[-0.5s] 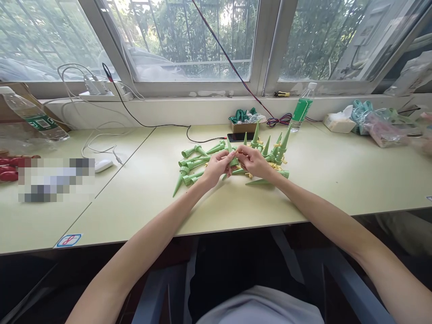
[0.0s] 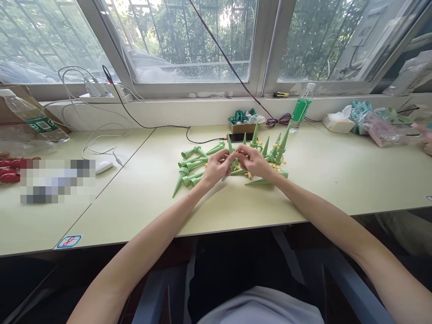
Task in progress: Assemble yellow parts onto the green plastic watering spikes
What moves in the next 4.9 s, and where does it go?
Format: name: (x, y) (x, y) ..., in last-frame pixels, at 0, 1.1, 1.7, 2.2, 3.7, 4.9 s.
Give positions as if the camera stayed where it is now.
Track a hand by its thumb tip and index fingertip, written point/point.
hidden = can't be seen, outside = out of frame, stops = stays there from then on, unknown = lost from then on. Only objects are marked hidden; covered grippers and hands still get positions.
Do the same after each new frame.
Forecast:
left hand: (240, 154)/(228, 164) (236, 150)/(231, 161) (233, 152)/(228, 162) (232, 150)/(229, 161) (231, 160)/(225, 163) (231, 165)/(225, 166)
right hand: (234, 154)/(239, 159) (230, 162)/(238, 163) (229, 158)/(239, 163) (228, 155)/(238, 161) (238, 151)/(241, 156) (236, 155)/(239, 160)

